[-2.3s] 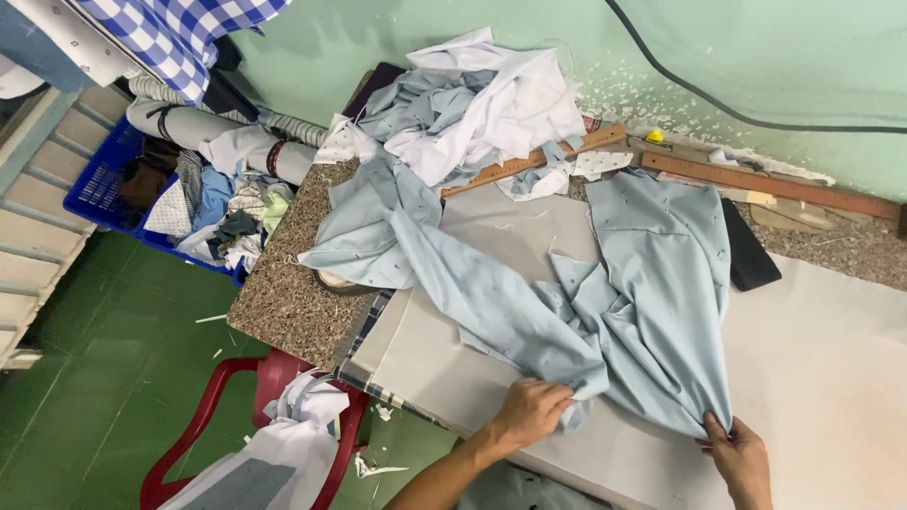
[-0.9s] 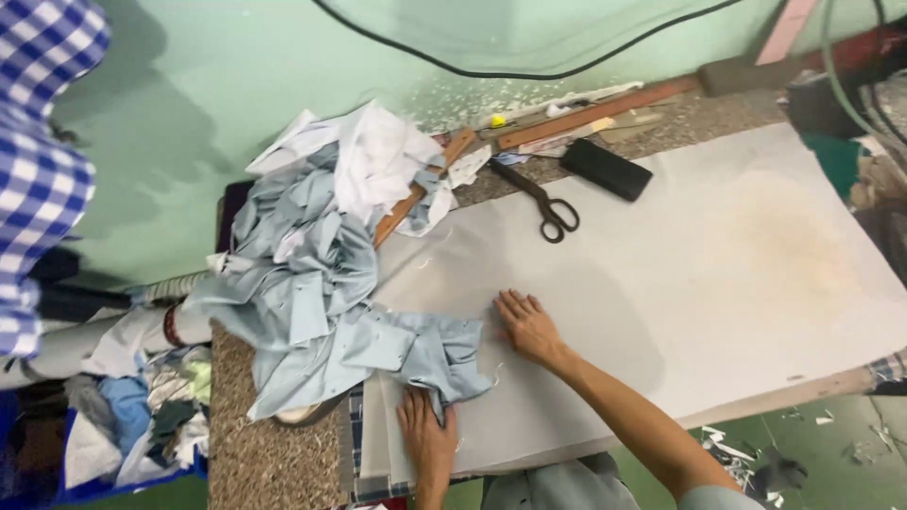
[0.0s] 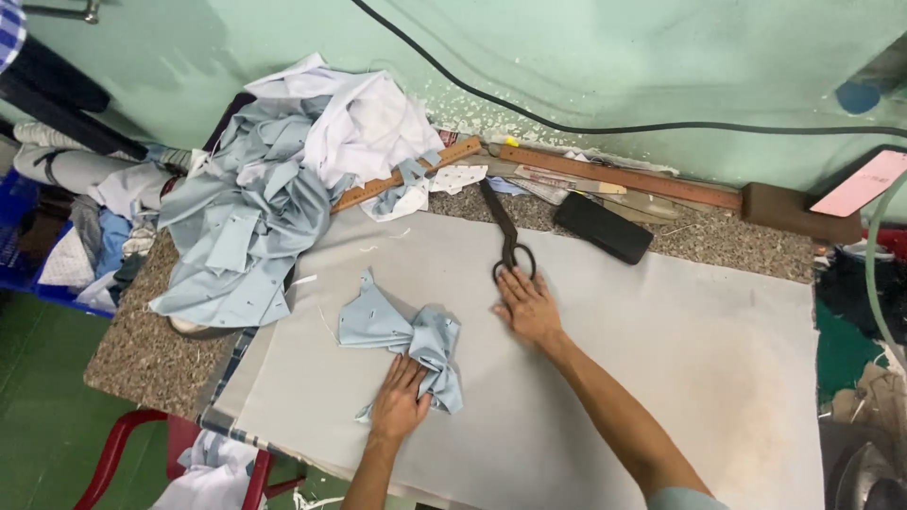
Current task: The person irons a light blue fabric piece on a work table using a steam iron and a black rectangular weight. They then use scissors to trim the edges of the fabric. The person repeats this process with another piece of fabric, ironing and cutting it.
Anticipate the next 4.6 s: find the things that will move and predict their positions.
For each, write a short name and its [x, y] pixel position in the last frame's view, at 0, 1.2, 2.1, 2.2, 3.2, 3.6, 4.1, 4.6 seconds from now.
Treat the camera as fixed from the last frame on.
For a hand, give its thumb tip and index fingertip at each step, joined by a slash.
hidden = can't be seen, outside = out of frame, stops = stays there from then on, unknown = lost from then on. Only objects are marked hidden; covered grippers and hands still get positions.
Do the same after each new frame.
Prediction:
light blue shirt front panel: [408, 344] [577, 414] [479, 400] [454, 400] [515, 427] [507, 451] [508, 407] [538, 435]
black tailor scissors: [507, 238] [530, 223] stops
left hand: [427, 393]/[425, 369] [521, 445]/[529, 429] outside outside/[504, 502] [367, 439]/[385, 424] [388, 446]/[392, 422] [393, 384]/[396, 384] [437, 458]/[432, 446]
right hand: [494, 309]/[501, 277] outside [442, 431]/[414, 406] [486, 431]/[479, 411] outside [667, 478]/[659, 464] [667, 422]/[672, 415] [738, 487]/[745, 484]

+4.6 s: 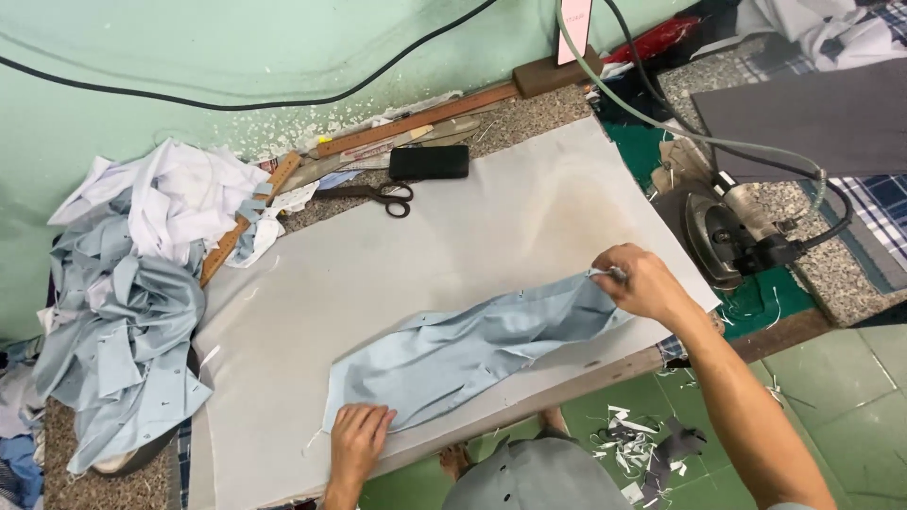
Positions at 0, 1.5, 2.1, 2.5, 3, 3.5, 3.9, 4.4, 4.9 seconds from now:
light blue shirt front panel: [475, 350] [627, 497] [471, 492] [451, 379] [454, 380] [449, 382] [449, 382] [451, 370] [446, 325]
left hand: [397, 418]/[388, 411] [434, 425]/[456, 417] [232, 489]/[234, 473] [270, 368]/[269, 379] [276, 366]/[252, 361] [332, 366]/[313, 348] [331, 365]/[311, 348] [333, 366]/[313, 348] [342, 319]/[320, 305]
right hand: [596, 277]/[601, 272] outside [717, 437]/[712, 431] [620, 272]/[623, 273] [655, 258]/[659, 253] [534, 287]/[533, 285] [645, 243]/[645, 248] [550, 312]/[560, 276] [535, 262]/[550, 237]

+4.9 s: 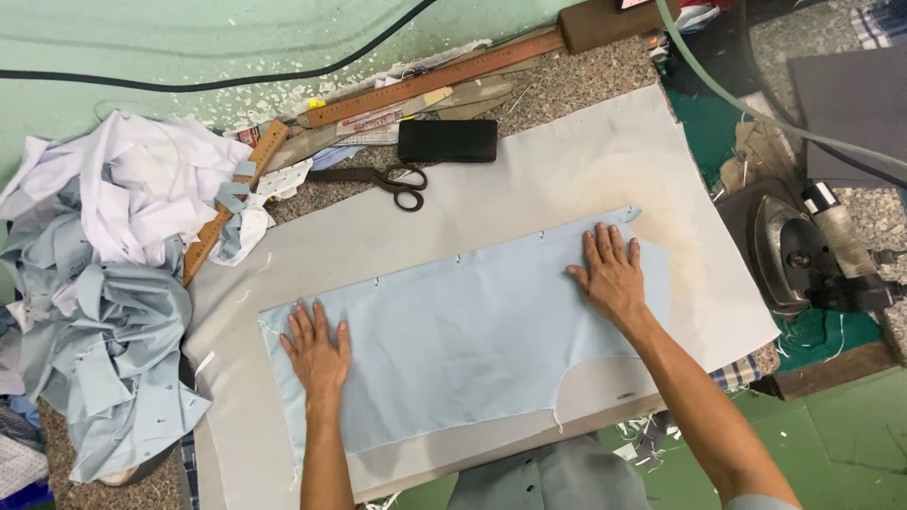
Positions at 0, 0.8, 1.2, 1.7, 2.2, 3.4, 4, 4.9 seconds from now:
light blue shirt front panel: [461, 337] [436, 321] stops
black rectangular weight: [446, 142] [446, 142] [446, 142] [446, 142] [502, 163] [314, 370] stops
steam iron: [808, 258] [808, 258] [808, 258] [808, 258] [810, 250] [458, 363] [653, 312] [658, 314]
left hand: [344, 326]/[319, 307] [308, 387]/[281, 366] [309, 385]/[278, 366] [428, 192]/[435, 156] [507, 187]/[510, 143] [338, 382]/[310, 363] stops
right hand: [565, 266]/[584, 234] [488, 355]/[497, 320] [670, 360]/[701, 340] [781, 301]/[841, 268] [838, 263]/[847, 222] [418, 348]/[441, 343] [646, 264]/[669, 277] [660, 265]/[682, 281]

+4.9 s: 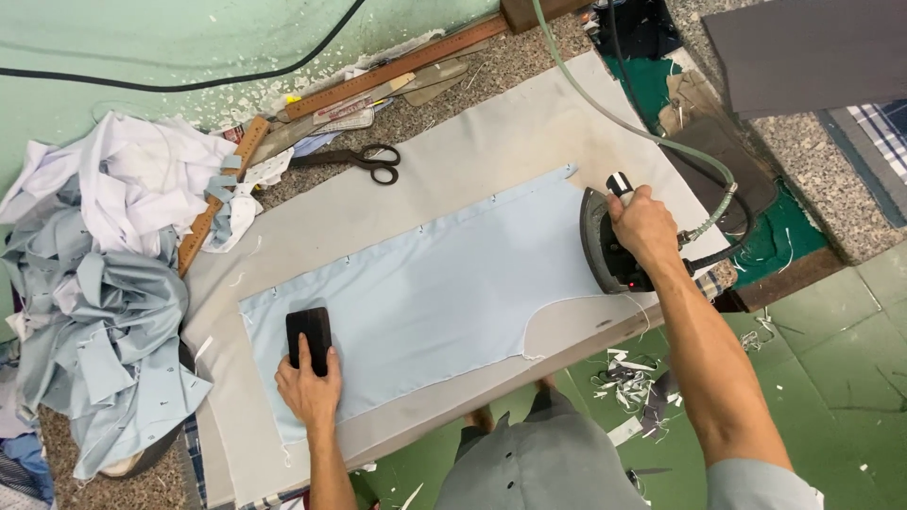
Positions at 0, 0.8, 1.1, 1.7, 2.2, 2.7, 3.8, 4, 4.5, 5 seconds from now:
black rectangular weight: [309, 340] [563, 255] stops
steam iron: [619, 241] [668, 206] [647, 168] [459, 335] [425, 372] [419, 376] [383, 382] [364, 387] [353, 397] [332, 403]
left hand: [332, 352]/[302, 335] [587, 270]/[562, 242] [518, 319]/[486, 298] [381, 345]/[354, 338] [325, 406]/[297, 405] [365, 479]/[335, 506] [340, 419]/[305, 418] [307, 448]/[279, 448] [286, 459]/[283, 466] [277, 473]/[278, 478]
right hand: [612, 192]/[636, 207] [659, 175]/[671, 180] [626, 163]/[628, 129] [438, 353]/[440, 323] [415, 393]/[418, 365] [399, 404]/[411, 375] [376, 405]/[380, 372] [351, 411]/[359, 379] [335, 423]/[341, 385] [318, 429]/[319, 394]

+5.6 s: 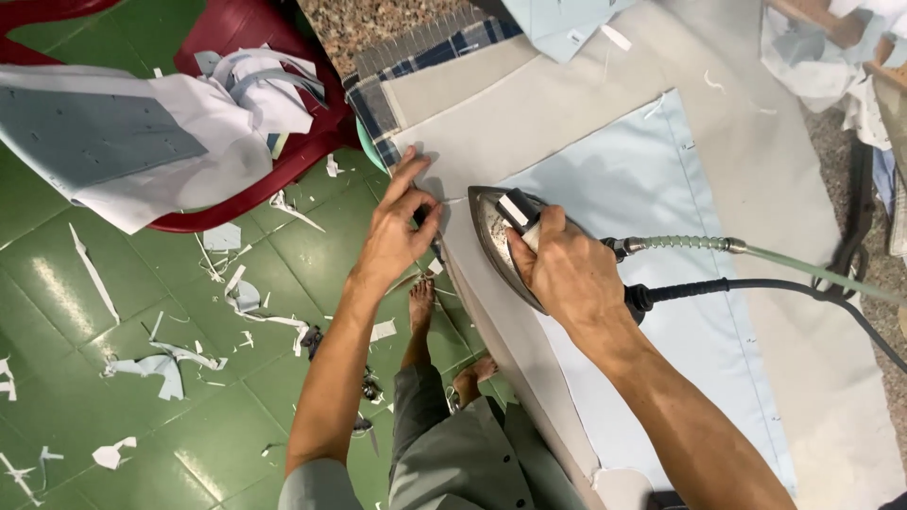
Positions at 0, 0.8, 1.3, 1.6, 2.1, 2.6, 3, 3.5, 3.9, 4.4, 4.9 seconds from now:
black rectangular weight: outside [728, 504] [722, 486] [661, 427] [588, 353] [582, 327] [566, 310] [550, 279] [548, 154] [474, 184] [511, 194]
steam iron: [539, 252] [558, 324] [578, 350] [562, 313] [529, 253] [513, 235] [493, 208] [502, 139] [718, 199] [583, 240] [596, 161]
left hand: [441, 207]/[436, 207] outside [640, 485]/[647, 473] [626, 437]/[631, 423] [577, 379]/[582, 356] [580, 348]/[576, 342] [572, 344]/[576, 320] [574, 309]/[577, 302] [525, 207]/[551, 162] [438, 231]/[459, 193] [451, 238]/[498, 214]
right hand: [508, 235]/[553, 226] [531, 306]/[561, 298] [550, 329]/[578, 327] [531, 290]/[561, 291] [498, 231]/[532, 228] [476, 212]/[516, 206] [454, 185]/[494, 180] [461, 124]/[499, 114] [693, 188]/[745, 189] [559, 207]/[574, 217] [549, 131]/[589, 148]

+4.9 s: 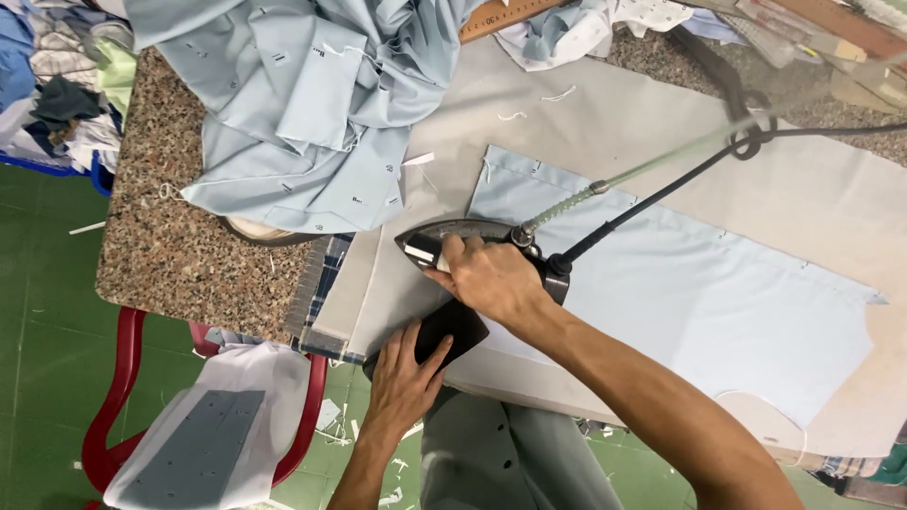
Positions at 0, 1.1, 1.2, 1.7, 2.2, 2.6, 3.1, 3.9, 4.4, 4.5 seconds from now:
black rectangular weight: [439, 337] [454, 316] [453, 310] [551, 264] [588, 274] [578, 272] [578, 267] stops
steam iron: [475, 259] [495, 214] [512, 229] [697, 328] [851, 397] [871, 411] [861, 402] [846, 389] stops
left hand: [438, 368]/[450, 335] [455, 344]/[463, 314] [457, 339]/[460, 308] [549, 292]/[553, 258] [581, 298]/[592, 266] [574, 294]/[580, 263] [574, 293]/[575, 259] stops
right hand: [427, 274]/[463, 254] [450, 208]/[481, 192] [468, 214]/[503, 202] [688, 289]/[700, 297] [886, 360]/[868, 377] [882, 403]/outside [843, 440]/[875, 417] [814, 428]/[862, 410] stops

